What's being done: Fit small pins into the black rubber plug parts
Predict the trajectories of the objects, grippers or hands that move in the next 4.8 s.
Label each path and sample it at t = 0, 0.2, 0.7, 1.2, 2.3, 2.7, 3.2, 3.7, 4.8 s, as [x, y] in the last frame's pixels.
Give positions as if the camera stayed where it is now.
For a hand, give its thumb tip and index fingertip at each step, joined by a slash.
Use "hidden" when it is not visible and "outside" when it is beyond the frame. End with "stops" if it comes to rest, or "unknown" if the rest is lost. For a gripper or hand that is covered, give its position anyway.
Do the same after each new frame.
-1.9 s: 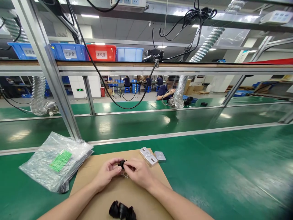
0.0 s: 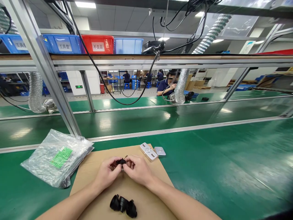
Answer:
black rubber plug part: [122, 162] [122, 162] [123, 160] [113, 151] [107, 152] stops
left hand: [120, 165]/[124, 162] [121, 165]/[124, 163] [121, 163]/[125, 158] [111, 153]/[114, 149] [115, 165]/[117, 169] [121, 160]/[118, 167] stops
right hand: [126, 165]/[126, 167] [126, 166]/[127, 168] [127, 161]/[129, 166] [129, 156]/[126, 153] [133, 158]/[127, 158] [133, 157]/[132, 159] [132, 157]/[132, 159] [132, 157]/[133, 159] [125, 161]/[125, 164]

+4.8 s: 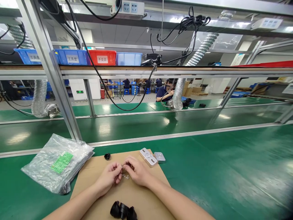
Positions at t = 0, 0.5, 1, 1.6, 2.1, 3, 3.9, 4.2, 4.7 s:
black rubber plug part: [116, 210] [116, 210] [116, 210] [116, 210] [116, 210] [121, 165] [122, 165] [121, 164] [123, 165]
left hand: [124, 165]/[119, 172] [123, 165]/[120, 171] [122, 164]/[119, 170] [124, 165]/[120, 172] [118, 219]/[124, 205] [120, 161]/[121, 165] [121, 162]/[122, 165] [124, 165]/[124, 164] [123, 167]/[124, 159]
right hand: [125, 166]/[125, 169] [124, 166]/[124, 169] [124, 172]/[119, 170] [124, 169]/[121, 174] [127, 160]/[127, 163] [125, 167]/[124, 172] [125, 165]/[127, 171] [125, 165]/[125, 169] [126, 166]/[124, 168]

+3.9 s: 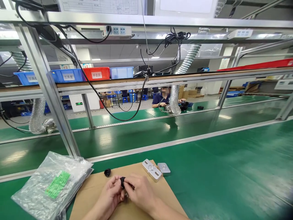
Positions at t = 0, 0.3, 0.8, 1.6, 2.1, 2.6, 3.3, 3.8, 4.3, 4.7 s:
black rubber plug part: [123, 182] [121, 181] [123, 183] [123, 185] [123, 183] [113, 179] hidden hidden hidden [107, 178]
left hand: [121, 179]/[122, 182] [124, 183]/[125, 181] [124, 186]/[125, 175] [122, 188]/[125, 179] [122, 189]/[125, 176] [111, 178]/[117, 174] [116, 189]/[125, 189] [123, 185]/[121, 184] [122, 191]/[120, 189] [123, 183]/[119, 191]
right hand: [126, 183]/[129, 190] [126, 182]/[127, 187] [127, 184]/[125, 186] [127, 187]/[127, 188] [127, 182]/[128, 186] [132, 173]/[128, 170] [135, 179]/[129, 178] [134, 176]/[134, 177] unknown

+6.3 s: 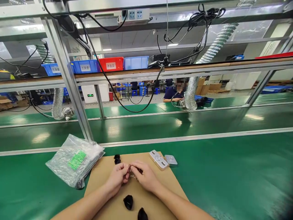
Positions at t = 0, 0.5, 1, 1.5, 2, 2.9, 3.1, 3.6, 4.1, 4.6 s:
black rubber plug part: [128, 202] [129, 202] [130, 170] [128, 166] [130, 167] [129, 166] [129, 167] [130, 168] [121, 165] hidden
left hand: [131, 165]/[127, 172] [134, 195]/[135, 190] [132, 167]/[133, 167] [132, 168]/[132, 159] [134, 172]/[132, 163] [130, 169]/[131, 163] [129, 169]/[132, 164] [129, 170]/[133, 166] [122, 162]/[126, 161] [128, 173]/[132, 175]
right hand: [132, 168]/[128, 171] [135, 166]/[135, 168] [135, 166]/[134, 169] [136, 165]/[134, 167] [136, 168]/[135, 173] [134, 169]/[136, 173] [135, 170]/[137, 173] [135, 172]/[138, 174] [141, 164]/[136, 160] [143, 165]/[137, 165]

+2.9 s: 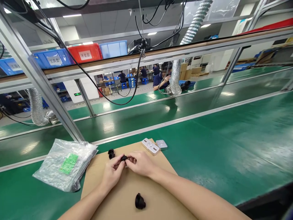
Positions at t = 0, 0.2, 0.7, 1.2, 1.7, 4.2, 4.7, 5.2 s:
black rubber plug part: [124, 158] [124, 159] [124, 160] [116, 159] hidden hidden hidden hidden
left hand: [124, 161]/[125, 155] [123, 161]/[125, 156] [123, 162]/[126, 158] [115, 156]/[119, 154] [122, 165]/[127, 166] unknown
right hand: [128, 160]/[130, 163] [128, 161]/[131, 163] [129, 163]/[132, 164] [135, 153]/[130, 151] [136, 154]/[131, 155] unknown

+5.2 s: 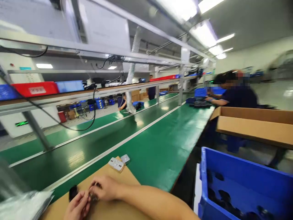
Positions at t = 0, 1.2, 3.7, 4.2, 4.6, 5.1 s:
black rubber plug part: outside outside hidden [86, 192] [88, 189] [90, 190]
right hand: [92, 190]/[90, 190] [93, 198]/[95, 195] [94, 187]/[94, 188] [92, 194]/[90, 197] [94, 188]/[94, 194] [94, 188]/[97, 195]

